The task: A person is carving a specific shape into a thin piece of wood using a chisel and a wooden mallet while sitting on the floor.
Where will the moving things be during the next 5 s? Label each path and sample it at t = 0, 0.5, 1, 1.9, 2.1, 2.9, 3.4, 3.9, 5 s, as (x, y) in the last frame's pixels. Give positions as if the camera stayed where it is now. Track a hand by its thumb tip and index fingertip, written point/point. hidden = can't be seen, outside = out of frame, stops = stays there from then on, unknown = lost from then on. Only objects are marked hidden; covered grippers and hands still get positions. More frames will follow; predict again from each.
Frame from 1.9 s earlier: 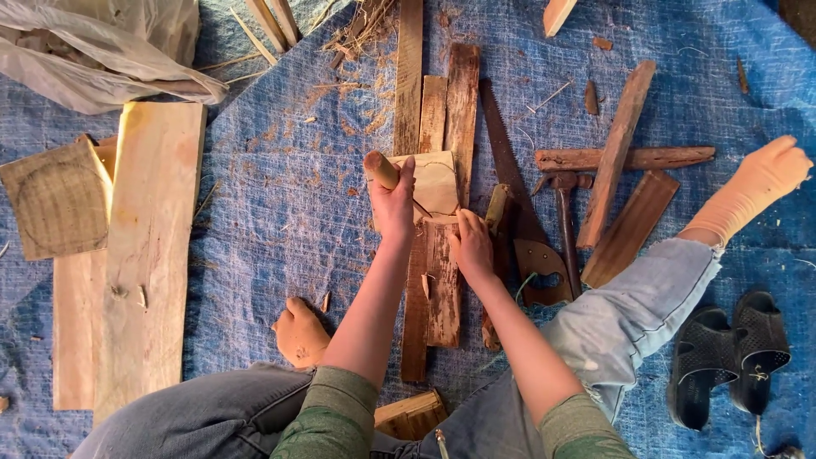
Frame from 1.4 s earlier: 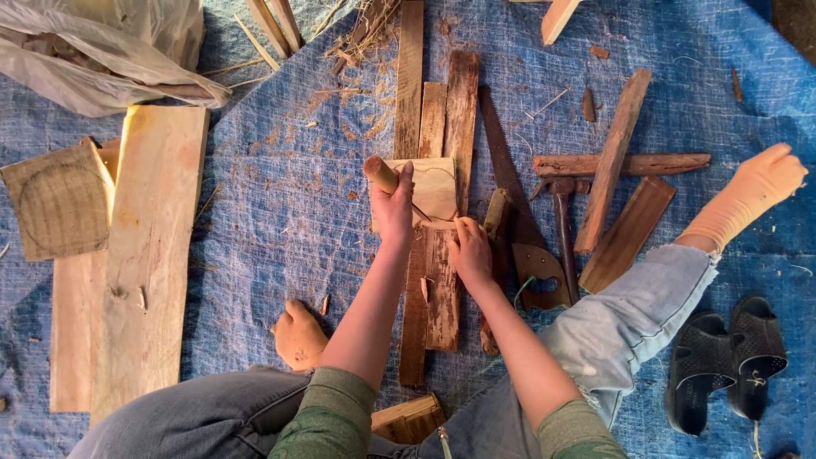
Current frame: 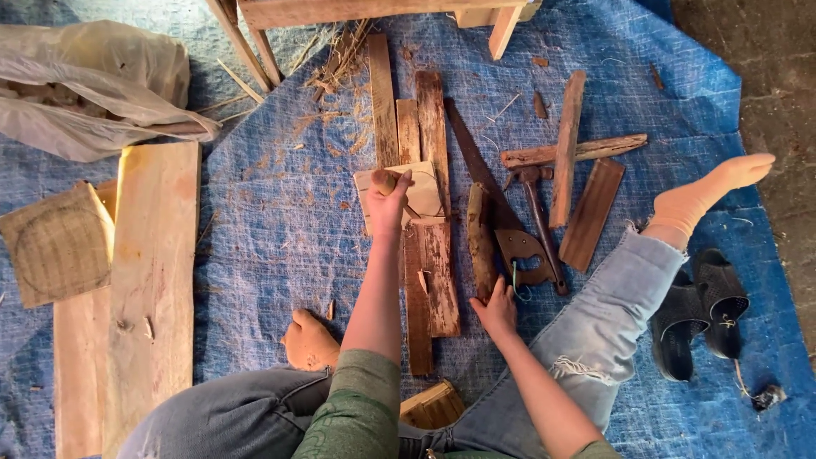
chisel with wooden handle: (393, 193) (396, 192) (403, 200) (415, 200) (417, 204) (417, 200) (421, 200) (423, 201) (397, 193)
wooden log mallet: (482, 252) (479, 250) (474, 249) (465, 159) (460, 205) (469, 123) (536, 104) (572, 103) (501, 276)
thin wood piece with drawn curvy outline: (404, 199) (398, 203) (406, 205) (395, 217) (395, 217) (395, 217) (395, 217) (395, 217) (382, 210)
left hand: (413, 172)/(403, 180) (412, 172)/(405, 184) (422, 179)/(410, 190) (436, 183)/(426, 201) (435, 187)/(426, 202) (437, 195)/(428, 204) (443, 195)/(434, 202) (445, 196)/(434, 196) (422, 187)/(411, 195)
right hand: (473, 297)/(503, 275) (471, 296)/(499, 273) (477, 291)/(493, 271) (489, 262)/(517, 219) (491, 257)/(511, 220) (487, 253)/(521, 197) (501, 233)/(539, 176) (510, 222)/(551, 169) (489, 294)/(496, 289)

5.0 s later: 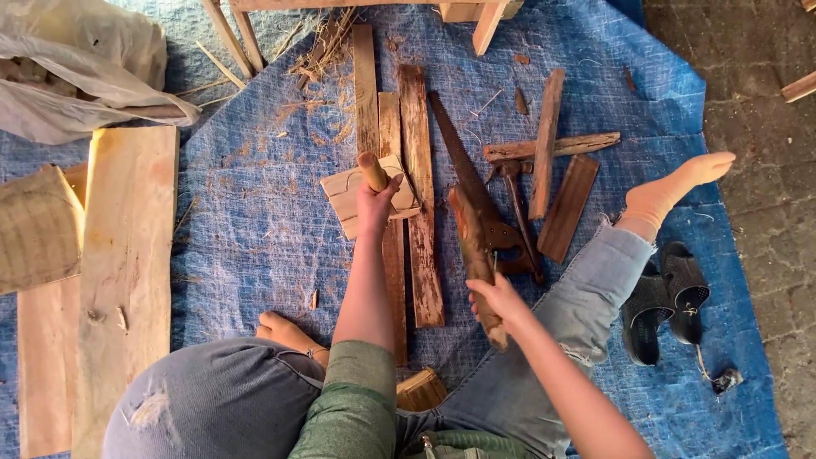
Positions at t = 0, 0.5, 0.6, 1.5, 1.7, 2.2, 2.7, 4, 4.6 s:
chisel with wooden handle: (377, 182) (379, 184) (382, 186) (387, 193) (391, 194) (399, 194) (373, 185) (364, 190) (388, 191)
wooden log mallet: (477, 265) (460, 278) (461, 260) (541, 68) (418, 189) (421, 193) (466, 279) (453, 296) (417, 197)
left hand: (402, 176)/(391, 184) (403, 179)/(390, 187) (406, 181)/(394, 188) (403, 191)/(397, 190) (408, 193)/(400, 198) (410, 198)/(403, 193) (394, 174)/(384, 181) (379, 173)/(373, 186) (407, 189)/(395, 191)
right hand: (466, 283)/(472, 279) (453, 295)/(459, 289) (457, 283)/(464, 273) (476, 172)/(494, 132) (445, 239)/(451, 218) (444, 247)/(459, 220) (459, 300)/(464, 302) (450, 319)/(457, 311) (439, 245)/(457, 231)

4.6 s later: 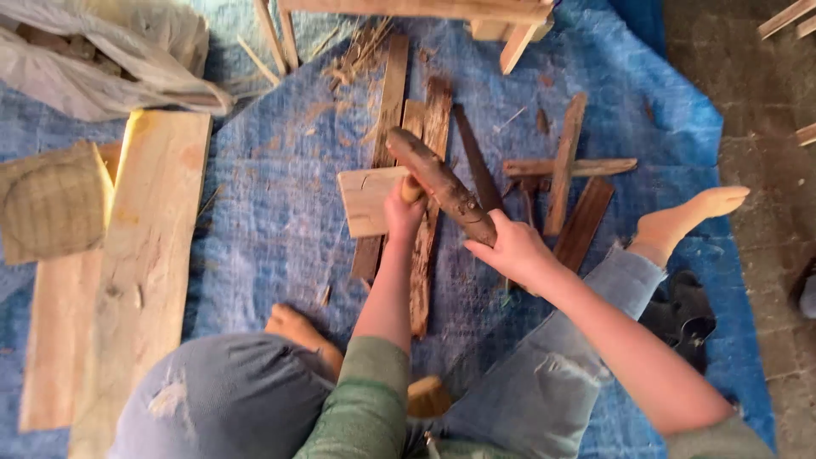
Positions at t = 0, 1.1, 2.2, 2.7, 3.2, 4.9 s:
chisel with wooden handle: (411, 191) (397, 190) (427, 201) (435, 204) (445, 210) (425, 204)
wooden log mallet: (453, 198) (470, 297) (458, 294) (458, 294) (458, 294) (463, 236)
thin wood piece with drawn curvy outline: (376, 201) (384, 201) (397, 193) (410, 191) (420, 194) (420, 194)
left hand: (429, 192)/(418, 192) (421, 190)/(408, 192) (380, 242)/(377, 246) (387, 237)/(365, 228) (470, 203)/(460, 203) (439, 208)/(435, 209)
right hand: (463, 248)/(481, 236) (456, 310)/(465, 313) (430, 178)/(433, 176) (437, 188)/(443, 175) (455, 285)/(486, 276) (463, 272)/(471, 265)

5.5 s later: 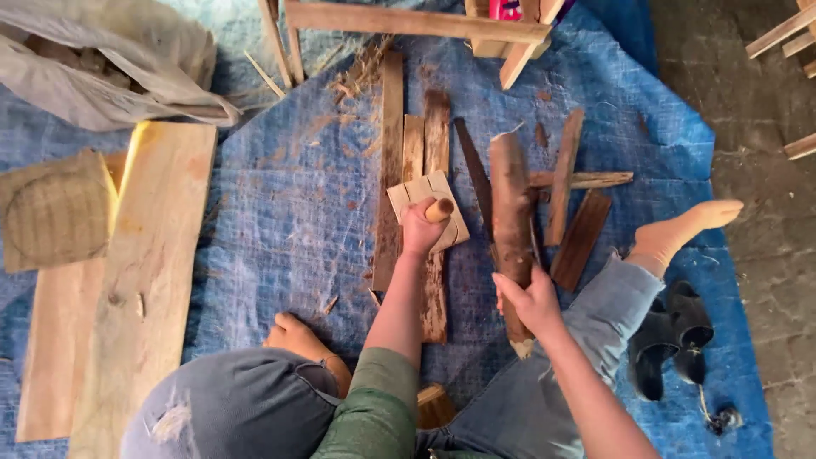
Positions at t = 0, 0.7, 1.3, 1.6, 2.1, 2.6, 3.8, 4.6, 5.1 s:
chisel with wooden handle: (435, 213) (467, 231) (480, 235) (451, 249) (451, 246) (490, 243) (445, 198) (381, 195) (382, 196)
wooden log mallet: (514, 236) (474, 320) (474, 326) (469, 319) (469, 316) (454, 279) stops
thin wood piece with drawn curvy outline: (427, 210) (422, 216) (427, 222) (406, 232) (408, 226) (413, 210) (422, 208) stops
left hand: (451, 222)/(440, 214) (497, 219)/(482, 225) (516, 230)/(502, 225) (493, 247)/(483, 239) (495, 244)/(481, 238) (537, 245)/(526, 241) (465, 188)/(452, 193) (383, 166)/(383, 179) (388, 168)/(387, 182)
right hand: (493, 278)/(500, 278) (462, 321)/(478, 321) (465, 327)/(484, 322) (461, 328)/(472, 322) (459, 321)/(478, 318) (463, 325)/(476, 314) (438, 246)/(442, 225) (431, 253)/(432, 242) (407, 285)/(411, 281)

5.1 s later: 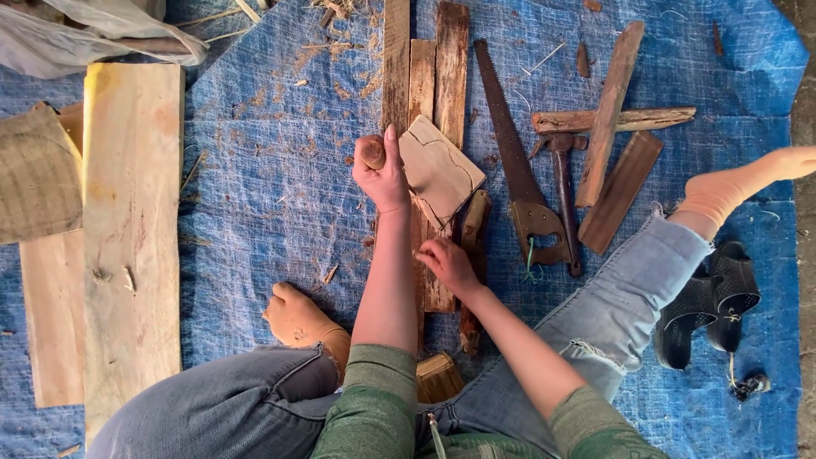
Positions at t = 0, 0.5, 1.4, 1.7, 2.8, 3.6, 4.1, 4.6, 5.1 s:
chisel with wooden handle: (381, 166) (376, 151) (391, 159) (393, 159) (423, 165) (368, 172) (391, 171) (415, 164) (433, 165)
wooden log mallet: (472, 261) (476, 269) (481, 267) (483, 269) (502, 237) (533, 267) (505, 295) (502, 295) outside
left hand: (389, 130)/(388, 148) (384, 123)/(372, 124) (403, 127)/(383, 131) (414, 134)/(401, 145) (442, 164)/(430, 174) (369, 139)/(365, 157) (403, 141)/(400, 166) (439, 150)/(428, 160) (449, 159)/(444, 161)
right hand: (416, 255)/(420, 250) (464, 279)/(475, 254) (459, 281)/(488, 259) (459, 283)/(489, 264) (471, 261)/(492, 228) (484, 279)/(494, 272) (474, 296)/(476, 296) (466, 298)/(468, 296) (535, 259)/(577, 226)

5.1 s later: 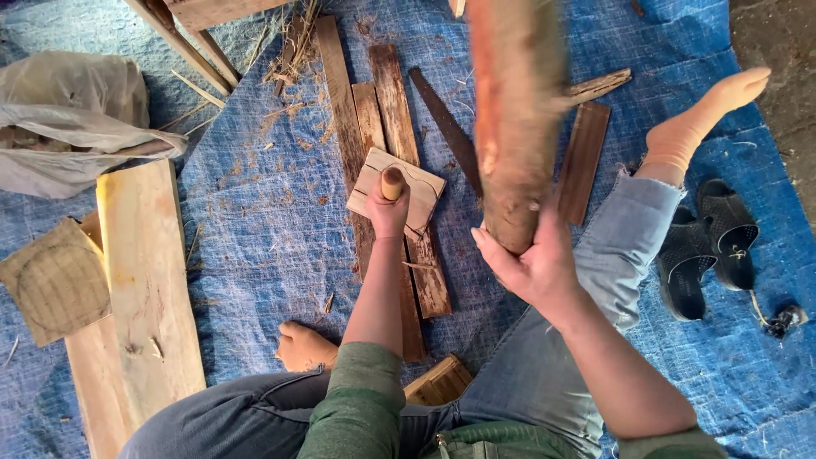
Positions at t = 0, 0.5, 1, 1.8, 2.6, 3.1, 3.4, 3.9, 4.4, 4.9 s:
chisel with wooden handle: (391, 187) (409, 184) (399, 179) (343, 225) (347, 195) (350, 197) (346, 199) (357, 195) (362, 193) (374, 193)
wooden log mallet: (519, 121) (594, 117) (493, 194) (467, 291) (462, 288) (462, 289) (462, 289) (465, 286) (378, 183) (398, 200)
left hand: (405, 178)/(400, 181) (421, 185)/(413, 183) (411, 177)/(400, 173) (358, 215)/(351, 223) (350, 169)/(352, 183) (355, 172)/(357, 187) (348, 176)/(350, 187) (365, 176)/(364, 186) (379, 179)/(374, 185) (397, 186)/(386, 189)
right hand: (471, 238)/(497, 199) (519, 210)/(528, 192) (469, 275)/(478, 264) (460, 309)/(462, 307) (455, 307)/(458, 303) (456, 308)/(458, 304) (455, 309)/(458, 305) (457, 305)/(463, 301) (418, 240)/(435, 204) (438, 248)/(452, 217)

